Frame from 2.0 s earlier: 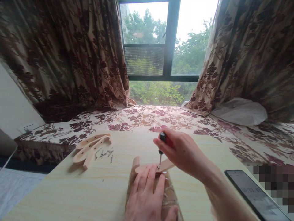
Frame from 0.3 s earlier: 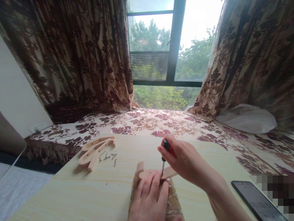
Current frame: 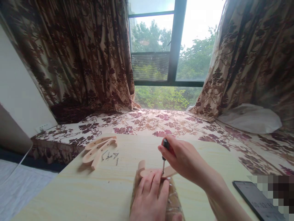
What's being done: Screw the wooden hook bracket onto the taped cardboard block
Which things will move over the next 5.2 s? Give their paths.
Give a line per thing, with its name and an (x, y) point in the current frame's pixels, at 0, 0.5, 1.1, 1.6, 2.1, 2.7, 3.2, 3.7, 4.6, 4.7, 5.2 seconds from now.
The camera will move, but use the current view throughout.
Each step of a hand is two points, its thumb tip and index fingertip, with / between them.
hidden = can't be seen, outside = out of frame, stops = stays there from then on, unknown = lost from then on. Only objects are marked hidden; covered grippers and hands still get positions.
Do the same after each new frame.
black and red screwdriver: (164, 153) (164, 153) (165, 152) (165, 152) (165, 151) (165, 154) (169, 147) (204, 172) (186, 185) (186, 186) (208, 189)
wooden hook bracket: (157, 173) (157, 172) (157, 173) (158, 172) (158, 172) (159, 173) (159, 173) (159, 172) (157, 169) (158, 169) (158, 167)
taped cardboard block: (157, 201) (156, 199) (156, 198) (157, 202) (157, 199) (158, 203) (158, 202) (154, 197) (146, 185) stops
small metal screw: (163, 174) (162, 174) (162, 174) (163, 174) (163, 173) (163, 173) (163, 173) (163, 172) (163, 170) (164, 170) (163, 167)
left hand: (177, 213)/(167, 182) (173, 211)/(166, 181) (172, 210)/(166, 182) (173, 212)/(168, 182) (177, 212)/(167, 182) (173, 211)/(169, 181) (171, 211)/(167, 180) unknown
right hand: (161, 148)/(167, 152) (162, 146)/(165, 150) (162, 148)/(164, 149) (161, 148)/(163, 148) (161, 145)/(166, 148) (160, 149)/(167, 153) (165, 138)/(171, 146) (189, 168)/(187, 161) (170, 176)/(170, 157) (170, 177)/(171, 156) (182, 171)/(182, 163)

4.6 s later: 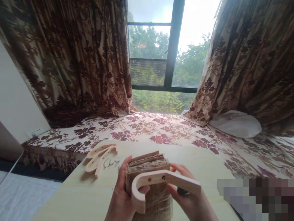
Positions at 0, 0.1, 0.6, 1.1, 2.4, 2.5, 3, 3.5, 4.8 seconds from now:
black and red screwdriver: (182, 190) (183, 191) (199, 194) (198, 189) (195, 152) (178, 152) (170, 158) (165, 157) (164, 156)
taped cardboard block: (151, 192) (151, 192) (151, 193) (152, 193) (161, 207) (161, 205) (161, 201) (161, 200) (161, 203)
left hand: (144, 182)/(129, 158) (144, 181)/(129, 157) (147, 180)/(131, 155) (148, 180)/(130, 155) (168, 214)/(168, 185) (171, 215)/(168, 185) (177, 211)/(171, 183) (175, 211)/(169, 184) (177, 217)/(170, 184)
right hand: (169, 183)/(169, 167) (170, 183)/(170, 166) (180, 180)/(180, 173) (179, 174)/(178, 173) (184, 148)/(181, 150) (171, 145)/(173, 152) (162, 152)/(171, 159) (159, 150)/(160, 151) (153, 149)/(158, 157)

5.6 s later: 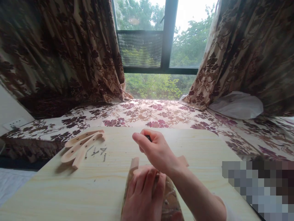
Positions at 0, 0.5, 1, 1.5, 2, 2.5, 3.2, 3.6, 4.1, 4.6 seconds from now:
black and red screwdriver: (149, 140) (153, 148) (159, 140) (151, 139) (148, 139) (148, 141) (155, 142) (156, 141) (157, 146) (162, 149)
taped cardboard block: (153, 198) (153, 200) (153, 199) (151, 192) stops
left hand: (168, 209)/(163, 175) (173, 210)/(164, 172) (171, 206)/(165, 171) (158, 192)/(163, 175) (157, 185)/(163, 176) (154, 188)/(163, 175) (163, 198)/(163, 173) (161, 196)/(163, 174) (156, 191)/(163, 172) (157, 188)/(163, 172)
right hand: (133, 135)/(144, 146) (135, 129)/(147, 145) (143, 127)/(153, 139) (137, 133)/(146, 145) (134, 137)/(144, 147) (132, 139)/(142, 150) (138, 131)/(151, 143) (137, 132)/(150, 144) (148, 136)/(152, 144) (160, 148)/(159, 150)

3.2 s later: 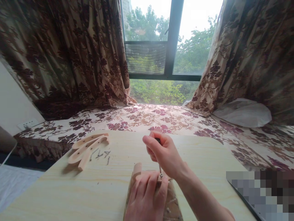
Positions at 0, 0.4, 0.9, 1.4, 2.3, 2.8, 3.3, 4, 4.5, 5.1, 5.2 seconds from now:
black and red screwdriver: (158, 147) (159, 147) (160, 152) (164, 154) (164, 156) (164, 156) (164, 155) (165, 157) (164, 158) (163, 156) (164, 154)
taped cardboard block: (154, 201) (154, 201) (154, 201) (154, 200) (155, 208) (155, 207) (155, 207) (154, 203) (154, 201) (153, 197) (153, 198)
left hand: (165, 206)/(165, 179) (162, 203)/(165, 181) (157, 198)/(165, 179) (159, 195)/(165, 178) (171, 218)/(165, 179) (173, 217)/(167, 179) (172, 217)/(167, 180) (168, 214)/(165, 179) (157, 198)/(164, 180) (159, 197)/(165, 180) (160, 199)/(165, 180)
right hand: (142, 137)/(154, 149) (142, 138)/(153, 149) (151, 142)/(155, 149) (162, 154)/(162, 155) (159, 152)/(164, 156) (159, 152)/(166, 157) (159, 149)/(165, 154) (161, 154)/(167, 159) (158, 155)/(163, 161) (157, 152)/(166, 158) (158, 148)/(167, 154)

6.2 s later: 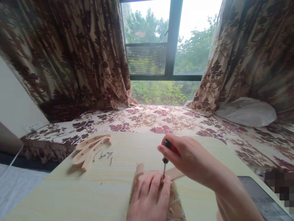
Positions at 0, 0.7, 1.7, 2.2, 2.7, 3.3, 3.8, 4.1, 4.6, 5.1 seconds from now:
taped cardboard block: (156, 201) (157, 205) (157, 205) (157, 206) (157, 207) (157, 205) (157, 205) (157, 206) (157, 206) (155, 197)
left hand: (163, 201)/(167, 180) outside/(168, 179) (175, 219)/(169, 179) (176, 220)/(170, 180) (175, 219)/(169, 179) (174, 220)/(168, 179) (174, 220)/(168, 178) outside/(168, 178) outside/(168, 180) (162, 196)/(167, 179)
right hand: (161, 148)/(168, 154) (156, 151)/(163, 156) (161, 145)/(166, 151) (159, 148)/(165, 153) (162, 147)/(164, 148) (162, 151)/(168, 154) (163, 148)/(170, 153) (163, 150)/(166, 154) (159, 153)/(166, 157) (161, 148)/(167, 153)

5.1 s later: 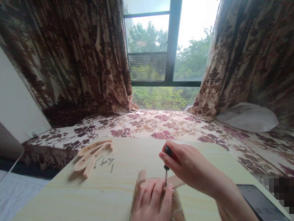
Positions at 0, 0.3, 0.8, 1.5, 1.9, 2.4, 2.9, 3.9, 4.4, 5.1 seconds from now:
taped cardboard block: (158, 205) (159, 208) (159, 206) (159, 211) (159, 211) (160, 213) (160, 216) (161, 218) (157, 203) (159, 207)
left hand: (165, 205)/(170, 187) (165, 206)/(170, 187) (165, 206)/(170, 187) (165, 207)/(170, 186) outside/(170, 186) outside/(170, 186) outside/(172, 187) outside/(172, 187) (162, 203)/(169, 186) (166, 208)/(169, 186)
right hand: (163, 154)/(169, 160) (163, 154)/(170, 160) (163, 154)/(170, 161) (163, 155)/(170, 162) (164, 155)/(171, 161) (160, 161)/(165, 164) (163, 158)/(168, 163) (165, 152)/(168, 157) (164, 157)/(167, 160) (163, 154)/(166, 157)

